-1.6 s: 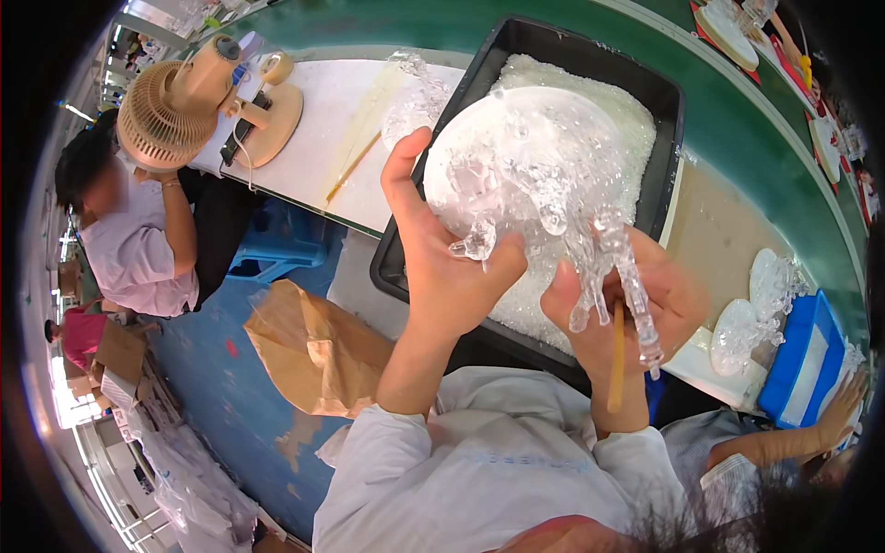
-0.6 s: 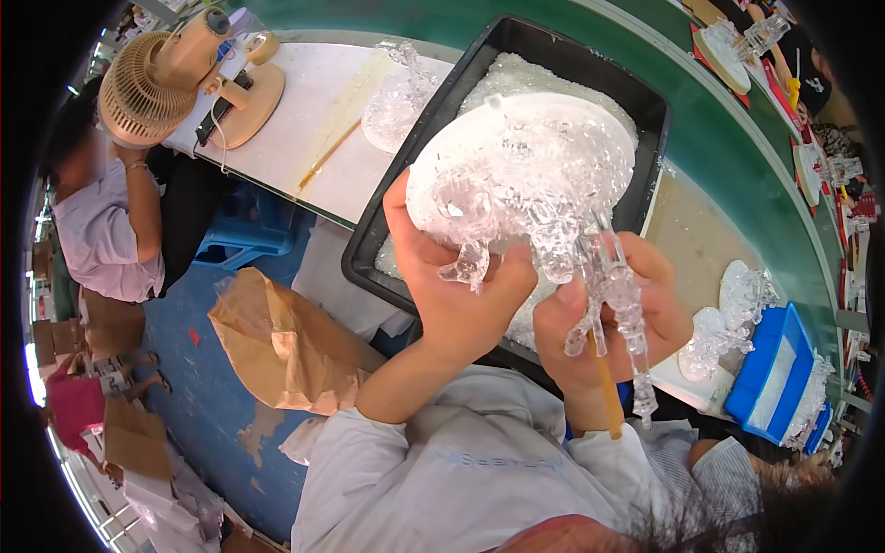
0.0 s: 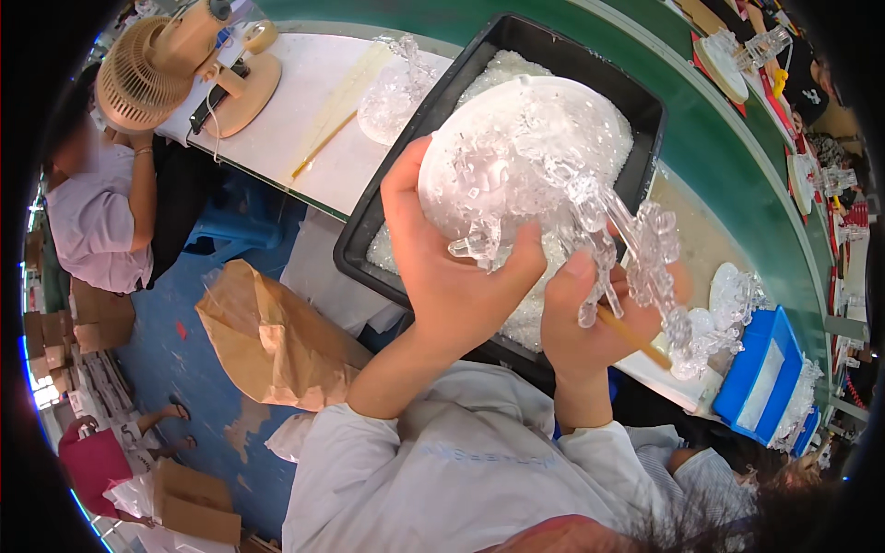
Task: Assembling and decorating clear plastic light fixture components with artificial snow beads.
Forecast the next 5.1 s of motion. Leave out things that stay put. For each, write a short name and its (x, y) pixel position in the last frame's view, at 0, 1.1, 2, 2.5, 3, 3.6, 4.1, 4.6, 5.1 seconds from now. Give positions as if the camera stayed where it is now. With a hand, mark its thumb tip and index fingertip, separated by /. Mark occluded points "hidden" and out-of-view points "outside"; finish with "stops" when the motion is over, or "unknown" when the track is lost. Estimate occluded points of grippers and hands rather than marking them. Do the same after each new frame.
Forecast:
thin wooden-handled brush: (625, 333) (614, 310) (623, 353) (611, 342) (588, 341) (610, 317) (609, 328) (614, 329) (615, 336)
left hand: (530, 227)/(435, 139) (507, 222)/(434, 127) (505, 227)/(453, 151) (496, 232)/(488, 220) (481, 228)/(472, 222) (497, 214)/(493, 209) (503, 215)/(495, 219) (490, 224)/(487, 216) (503, 222)/(502, 219)
right hand: (563, 258)/(611, 242) (567, 243)/(629, 223) (579, 261)/(620, 243) (560, 257)/(612, 236) (557, 249)/(610, 235) (567, 245)/(620, 226) (565, 245)/(618, 231) (567, 244)/(625, 229) (567, 249)/(628, 238)

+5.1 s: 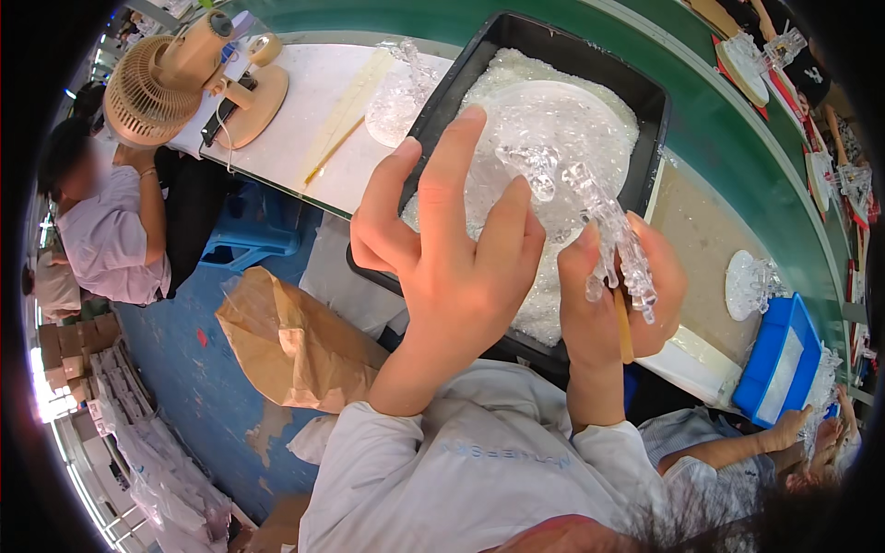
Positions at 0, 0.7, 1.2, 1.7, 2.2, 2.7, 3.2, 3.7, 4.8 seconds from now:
clear plastic cross ornament on white oval base: (556, 177) (570, 175) (577, 174) (575, 179) (586, 168) (605, 161) (600, 162) (599, 160) (590, 161)
thin wooden-handled brush: (622, 324) (619, 312) (631, 328) (627, 332) (638, 319) (670, 315) (645, 316) (657, 301) (636, 331)
left hand: (506, 215)/(503, 211) (512, 203)/(509, 209) (523, 219)/(517, 218) (536, 208)/(514, 211) (548, 216)/(543, 220) (558, 203)/(549, 200) (572, 198)/(550, 198) (567, 208)/(554, 211) (579, 203)/(536, 208)
right hand: (570, 238)/(629, 223) (580, 227)/(634, 215) (588, 236)/(648, 226) (582, 239)/(641, 227) (592, 227)/(653, 218) (604, 223)/(666, 223) (592, 235)/(662, 227) (600, 224)/(661, 216) (580, 241)/(654, 239)

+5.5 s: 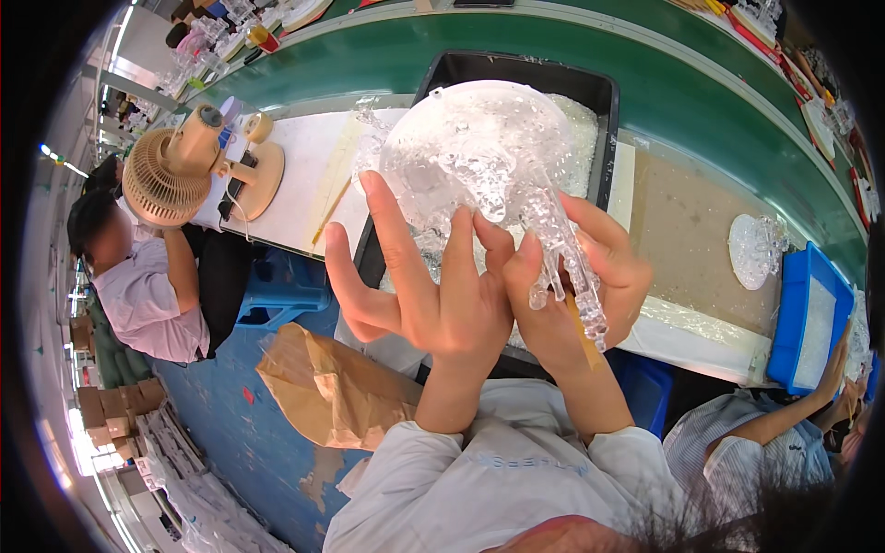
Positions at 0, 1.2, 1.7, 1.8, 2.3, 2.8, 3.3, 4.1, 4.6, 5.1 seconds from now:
clear plastic cross ornament on white oval base: (501, 177) (508, 178) (497, 177) (497, 178) (499, 175) (533, 167) (519, 167) (503, 181) (505, 192) (506, 197)
thin wooden-handled brush: (581, 326) (601, 325) (598, 326) (598, 326) (601, 297) (631, 290) (618, 304) (597, 302) (586, 356) (595, 354)
left hand: (473, 223)/(462, 229) (498, 218)/(469, 225) (501, 221)/(471, 220) (499, 222)/(469, 221) (489, 216)/(472, 219) (490, 226)/(483, 219) (504, 213)/(479, 211) (485, 217)/(472, 221) (507, 241)/(481, 223) (500, 252)/(468, 249)
right hand: (520, 248)/(582, 239) (508, 244)/(577, 225) (504, 251)/(579, 237) (500, 253)/(577, 238) (509, 236)/(580, 225) (531, 231)/(595, 205) (501, 259)/(569, 202) (476, 262)/(560, 233) (484, 279)/(541, 250) (495, 278)/(526, 260)

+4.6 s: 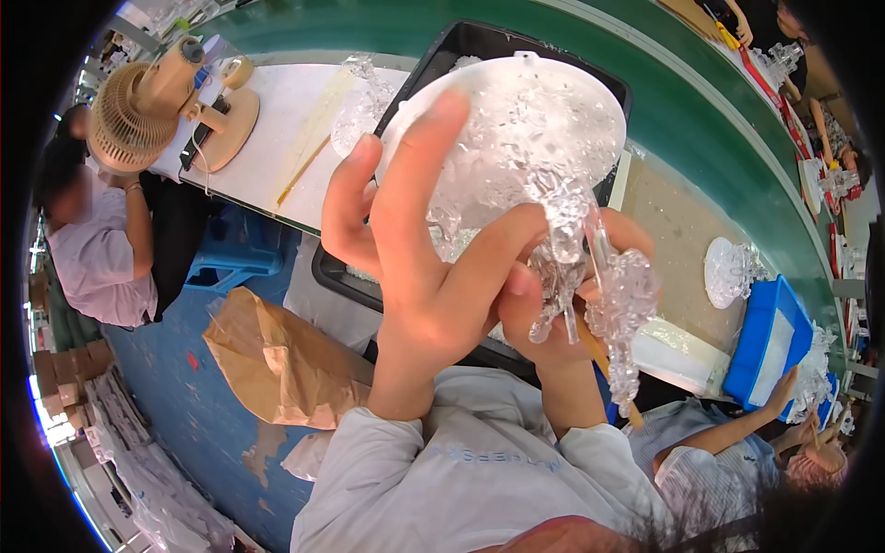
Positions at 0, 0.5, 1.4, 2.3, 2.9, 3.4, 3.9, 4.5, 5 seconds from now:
clear plastic cross ornament on white oval base: (539, 180) (549, 185) (502, 185) (453, 196) (457, 196) (450, 200) (464, 192) (498, 217) (502, 221)
thin wooden-handled brush: (606, 366) (615, 365) (508, 348) (464, 339) (461, 330) (467, 338) (479, 334) (503, 327) (505, 336)
left hand: (528, 232)/(505, 208) (536, 246)/(495, 236) (514, 249)/(509, 173) (478, 241)/(450, 172) (488, 249)/(481, 188) (472, 247)/(470, 186) (467, 271)/(464, 229) (487, 204)/(524, 138) (476, 210)/(513, 171)
right hand: (498, 270)/(574, 251) (514, 273)/(547, 256) (511, 247)/(548, 252) (495, 253)/(508, 257) (488, 251)/(505, 252) (485, 255)/(505, 259) (517, 254)/(530, 255) (529, 261)/(524, 280) (524, 265)/(533, 289)

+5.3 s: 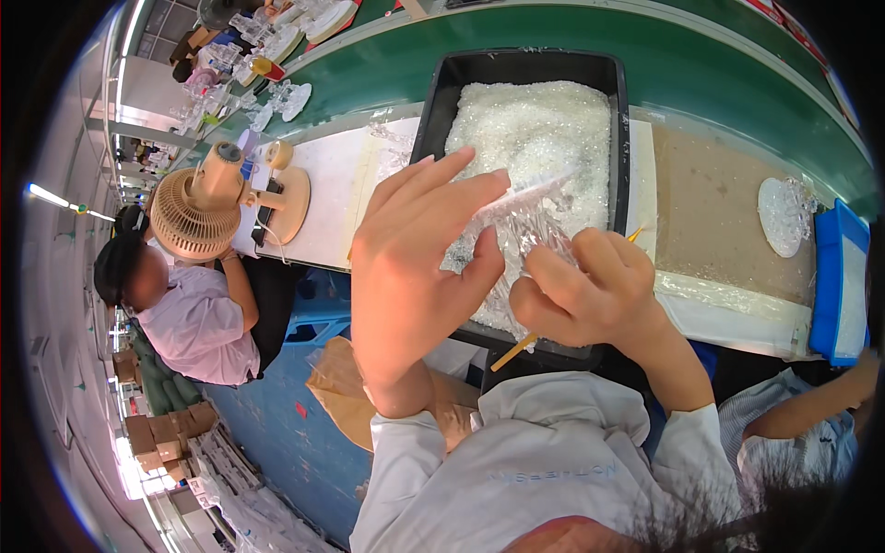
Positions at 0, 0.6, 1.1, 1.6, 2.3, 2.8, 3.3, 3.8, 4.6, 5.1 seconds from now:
clear plastic cross ornament on white oval base: (519, 232) (509, 226) (498, 245) (484, 255) (340, 174) (331, 208) stops
thin wooden-handled brush: (532, 336) (559, 321) (542, 368) (535, 368) (356, 124) (429, 123) (485, 126) (529, 132) (525, 150) (515, 130)
clear plastic cross ornament on white oval base: (290, 100) (290, 100) (290, 100) (290, 100) (290, 100) (290, 100) (337, 23) (517, 132) (554, 163) (551, 173)
left hand: (482, 227)/(498, 188) (474, 310)/(438, 283) (502, 273)/(520, 239) (487, 266)/(495, 227) (389, 295)/(403, 288) (421, 260)/(420, 250) (509, 247)/(489, 160) (522, 225)/(475, 159) (544, 230)/(508, 174) (526, 220)/(493, 173)
right hand: (539, 267)/(547, 287) (536, 260)/(569, 251) (524, 286)/(557, 287) (524, 286)/(548, 290) (393, 173)/(390, 133) (319, 150)/(329, 129) (390, 17)/(391, 12) (551, 123)/(554, 116) (560, 143)/(533, 129) (545, 134)/(548, 116)

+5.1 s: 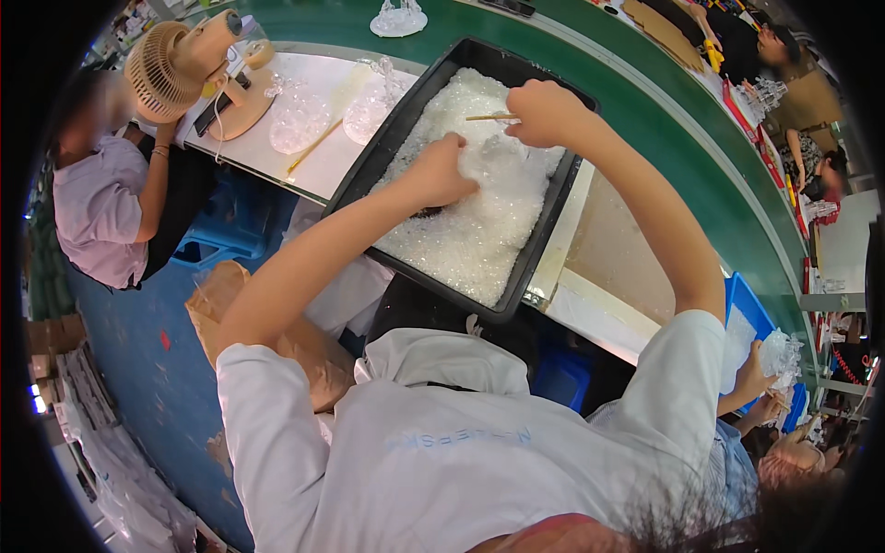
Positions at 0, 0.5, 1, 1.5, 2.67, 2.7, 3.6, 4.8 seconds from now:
thin wooden-handled brush: (494, 118) (519, 119) (546, 132) (530, 146) (521, 189) (533, 181) hidden (540, 102)
clear plastic cross ornament on white oval base: (523, 155) (509, 158) (497, 136) (503, 125) (545, 130) (558, 125) (706, 253) (706, 253)
clear plastic cross ornament on white oval base: (398, 17) (398, 17) (398, 17) (398, 17) (398, 17) (398, 17) (571, 65) (535, 143)
left hand: (472, 190)/(458, 143) (472, 183)/(456, 135) (446, 117)/(454, 111) (437, 78)/(464, 84) (431, 80)/(468, 67) (435, 79)/(463, 68) (502, 175)/(512, 141) (455, 184)/(459, 118)
right hand: (517, 130)/(526, 119) (535, 135)/(549, 139) (542, 153)/(552, 134) (543, 157)/(553, 132) (562, 167)/(565, 147) (576, 165)/(579, 145) (599, 70)/(610, 54) (551, 139)/(554, 118)

